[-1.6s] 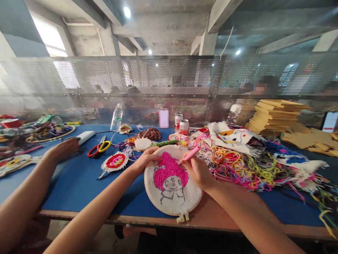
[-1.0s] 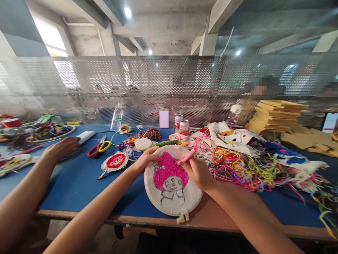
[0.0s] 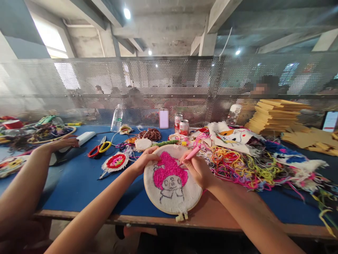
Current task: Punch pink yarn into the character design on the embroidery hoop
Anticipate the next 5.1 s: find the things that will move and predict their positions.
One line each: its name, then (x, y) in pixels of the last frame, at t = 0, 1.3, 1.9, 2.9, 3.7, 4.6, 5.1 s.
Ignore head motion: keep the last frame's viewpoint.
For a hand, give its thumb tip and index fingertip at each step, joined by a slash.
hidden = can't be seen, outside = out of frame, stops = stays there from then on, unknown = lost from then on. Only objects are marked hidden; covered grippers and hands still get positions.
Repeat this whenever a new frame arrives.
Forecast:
pink punch needle: (192, 154) (183, 164) (188, 154) (182, 164) (181, 159) (187, 155) (181, 163)
left hand: (80, 141)/(77, 145) (160, 159)/(161, 154) (160, 160)/(161, 155) (159, 159)/(160, 153) (159, 156)/(160, 152) stops
right hand: (184, 159)/(182, 163) (178, 168)/(180, 170) (183, 160)/(181, 163) (177, 168)/(178, 169) (178, 166)/(178, 168) (183, 160)/(181, 161) (177, 169)/(177, 167)

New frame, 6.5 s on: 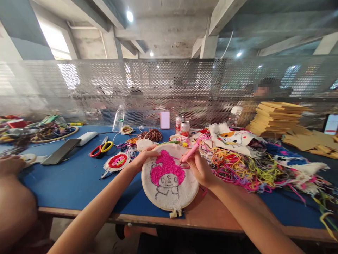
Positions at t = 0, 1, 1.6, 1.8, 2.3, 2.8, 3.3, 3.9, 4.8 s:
pink punch needle: (190, 152) (181, 158) (190, 151) (190, 152) (182, 159) (182, 158) (188, 154) (181, 164) (182, 157)
right hand: (187, 159)/(185, 158) (179, 164)/(179, 164) (186, 157)/(184, 157) (186, 157)/(184, 157) (181, 163)/(178, 164) (179, 163)/(178, 164) (185, 159)/(183, 158) (177, 166)/(174, 167) (179, 162)/(177, 163)

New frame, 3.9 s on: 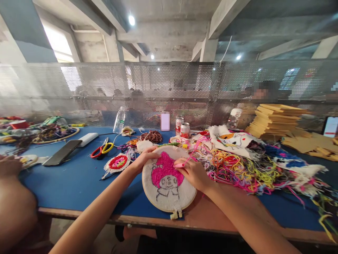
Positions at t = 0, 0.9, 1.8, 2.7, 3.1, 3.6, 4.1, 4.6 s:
pink punch needle: (181, 165) (181, 159) (181, 159) (186, 156) (183, 158) (182, 158) (185, 156) (188, 155)
right hand: (177, 167)/(174, 169) (179, 164)/(177, 164) (179, 163)/(177, 164) (183, 160)/(181, 161) (181, 162)/(178, 162) (180, 162)/(177, 162) (182, 161)/(179, 160) (184, 160)/(181, 159)

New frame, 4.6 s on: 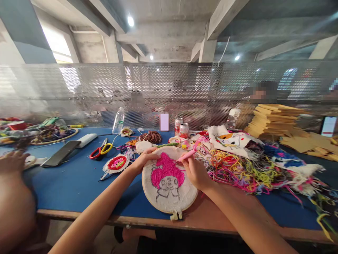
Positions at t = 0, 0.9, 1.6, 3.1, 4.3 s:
pink punch needle: (186, 155) (186, 156) (184, 160) (180, 161) (188, 155)
right hand: (183, 160)/(180, 160) (182, 161)/(179, 161) (179, 164)/(176, 165) (175, 164)/(174, 166) (181, 161)/(179, 160)

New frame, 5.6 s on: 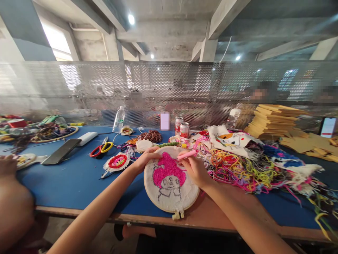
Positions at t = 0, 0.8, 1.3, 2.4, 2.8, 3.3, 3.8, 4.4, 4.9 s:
pink punch needle: (187, 155) (187, 156) (189, 154) (189, 156) (189, 157) (187, 159) (191, 155) (183, 166) (188, 157)
right hand: (181, 160)/(179, 159) (179, 161)/(178, 162) (181, 159)/(181, 161) (181, 159)/(180, 162) (181, 159)/(180, 162) (179, 162)/(176, 162) (183, 160)/(181, 161) (175, 165)/(175, 167) (181, 160)/(180, 161)

